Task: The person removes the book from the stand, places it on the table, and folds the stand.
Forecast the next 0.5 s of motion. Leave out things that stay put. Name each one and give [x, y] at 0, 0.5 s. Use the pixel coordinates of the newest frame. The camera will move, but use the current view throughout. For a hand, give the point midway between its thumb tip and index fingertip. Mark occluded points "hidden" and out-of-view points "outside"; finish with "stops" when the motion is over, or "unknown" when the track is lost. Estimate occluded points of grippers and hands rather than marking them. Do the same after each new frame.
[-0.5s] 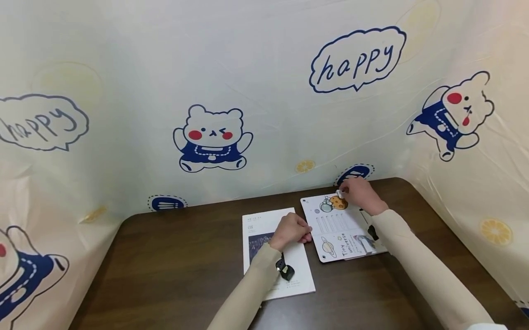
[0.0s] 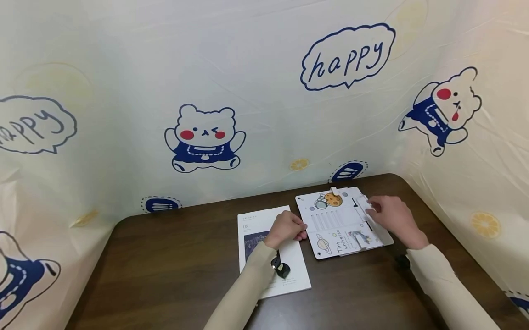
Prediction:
right hand: [360, 209] [369, 223]

